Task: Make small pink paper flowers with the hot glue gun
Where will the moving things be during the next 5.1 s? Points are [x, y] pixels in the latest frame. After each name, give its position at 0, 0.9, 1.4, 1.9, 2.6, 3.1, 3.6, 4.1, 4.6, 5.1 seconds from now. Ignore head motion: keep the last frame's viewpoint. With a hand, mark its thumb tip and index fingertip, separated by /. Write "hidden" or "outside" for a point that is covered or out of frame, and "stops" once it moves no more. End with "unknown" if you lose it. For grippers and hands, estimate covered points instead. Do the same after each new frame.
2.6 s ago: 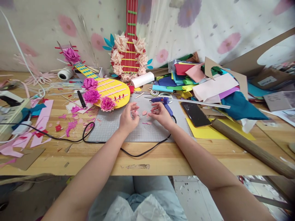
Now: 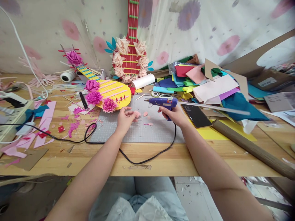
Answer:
blue hot glue gun: [165, 103] [156, 110] [157, 110] [166, 100] [163, 102] stops
left hand: [138, 112]/[131, 109] [138, 112]/[131, 109] [138, 113]/[132, 109] [136, 110]/[129, 106] [132, 108]/[125, 104] [132, 109]/[126, 104] [134, 112]/[132, 106] [135, 111]/[136, 104] [133, 117]/[136, 105] [133, 118]/[136, 103]
right hand: [160, 107]/[159, 111] [152, 115]/[156, 119] [152, 115]/[156, 119] [161, 103]/[162, 108] [151, 118]/[153, 113] [136, 116]/[135, 108] [140, 115]/[141, 109] stops

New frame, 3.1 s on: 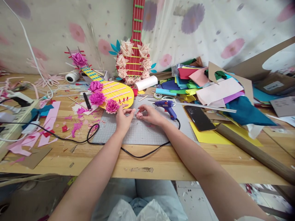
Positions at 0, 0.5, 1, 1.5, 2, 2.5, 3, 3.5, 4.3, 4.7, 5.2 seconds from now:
pink paper petal: [134, 110] [137, 112] [140, 113] hidden hidden hidden hidden hidden hidden hidden hidden
left hand: [135, 110]/[129, 105] [137, 113]/[135, 107] [137, 112]/[139, 105] [136, 118]/[139, 106] [135, 119]/[139, 104] [137, 120]/[138, 103] [137, 113]/[130, 103] [139, 114]/[132, 104] [140, 115]/[139, 105] [137, 116]/[136, 105] [139, 117]/[140, 108]
right hand: [139, 117]/[138, 110] [143, 117]/[143, 111] [143, 118]/[143, 112] [143, 116]/[143, 111] [142, 116]/[143, 111] [143, 115]/[144, 110] [139, 116]/[141, 112] [139, 115]/[141, 112] [157, 117]/[155, 115] [153, 125]/[153, 122] [153, 121]/[153, 116]

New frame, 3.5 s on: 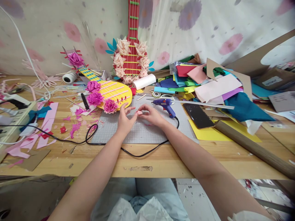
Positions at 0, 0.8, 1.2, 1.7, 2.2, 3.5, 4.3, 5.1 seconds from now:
left hand: [137, 113]/[130, 103] [139, 114]/[137, 104] [135, 115]/[134, 105] [137, 116]/[138, 107] [134, 114]/[136, 107] [100, 98]/[97, 94] [89, 102]/[85, 95] [113, 97]/[117, 96]
right hand: [137, 114]/[139, 111] [156, 116]/[154, 114] [152, 124]/[151, 121] [152, 120]/[152, 115] [150, 118]/[150, 112] [150, 114]/[152, 110] [148, 113]/[148, 108] [148, 114]/[148, 109]

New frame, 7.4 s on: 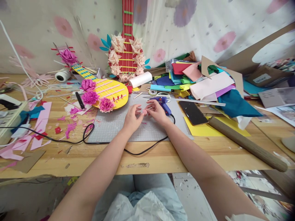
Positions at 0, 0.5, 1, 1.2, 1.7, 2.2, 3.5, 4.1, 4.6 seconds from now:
left hand: [142, 113]/[142, 107] [145, 115]/[143, 108] [137, 111]/[137, 105] [134, 110]/[135, 106] [141, 114]/[141, 106] [141, 110]/[138, 108] [144, 113]/[143, 108] stops
right hand: [145, 109]/[146, 104] [146, 109]/[149, 102] [145, 111]/[146, 104] [145, 114]/[143, 109] [143, 112]/[144, 107] [142, 111]/[143, 107] [146, 109]/[147, 105] stops

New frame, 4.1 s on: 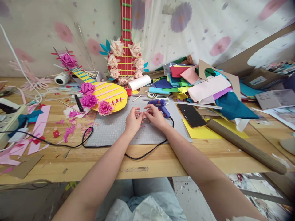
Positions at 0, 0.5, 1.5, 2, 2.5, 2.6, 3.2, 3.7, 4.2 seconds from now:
blue hot glue gun: [159, 104] [159, 104] [159, 104] [159, 104] [159, 104] [158, 104] [154, 111] [151, 112] [151, 112]
pink paper petal: [143, 114] [144, 114] [143, 116] [140, 115] [128, 108] [129, 111] [134, 112] stops
left hand: [143, 113]/[140, 109] [142, 115]/[140, 110] [137, 113]/[136, 106] [139, 113]/[137, 108] [130, 108]/[123, 103] [131, 110]/[124, 105] [133, 112]/[125, 108] stops
right hand: [144, 112]/[145, 110] [145, 111]/[146, 109] [144, 112]/[145, 109] [143, 114]/[143, 112] [166, 113]/[172, 111] [160, 112]/[163, 110] [148, 116]/[150, 117] [147, 117]/[147, 116] [147, 117]/[147, 115]

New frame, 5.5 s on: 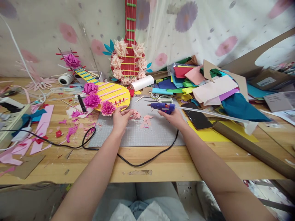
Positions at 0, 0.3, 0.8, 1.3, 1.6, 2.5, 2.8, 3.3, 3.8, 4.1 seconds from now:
small pink paper flower: [136, 115] [136, 115] [136, 115] [138, 114] [142, 115] [145, 115] stops
left hand: [134, 110]/[127, 106] [133, 109]/[125, 105] [132, 110]/[124, 106] [131, 110]/[125, 106] [137, 114]/[138, 109] [141, 116]/[143, 111] [140, 117]/[143, 111] [138, 118]/[138, 109] [141, 116]/[137, 110] [139, 116]/[138, 111]
right hand: [158, 111]/[160, 112] [160, 109]/[164, 110] [153, 121]/[154, 116] [139, 116]/[137, 108] [143, 118]/[142, 114] [143, 119]/[143, 115] [143, 118]/[144, 115] [143, 118]/[144, 114] [142, 118]/[141, 115] [142, 118]/[141, 115]

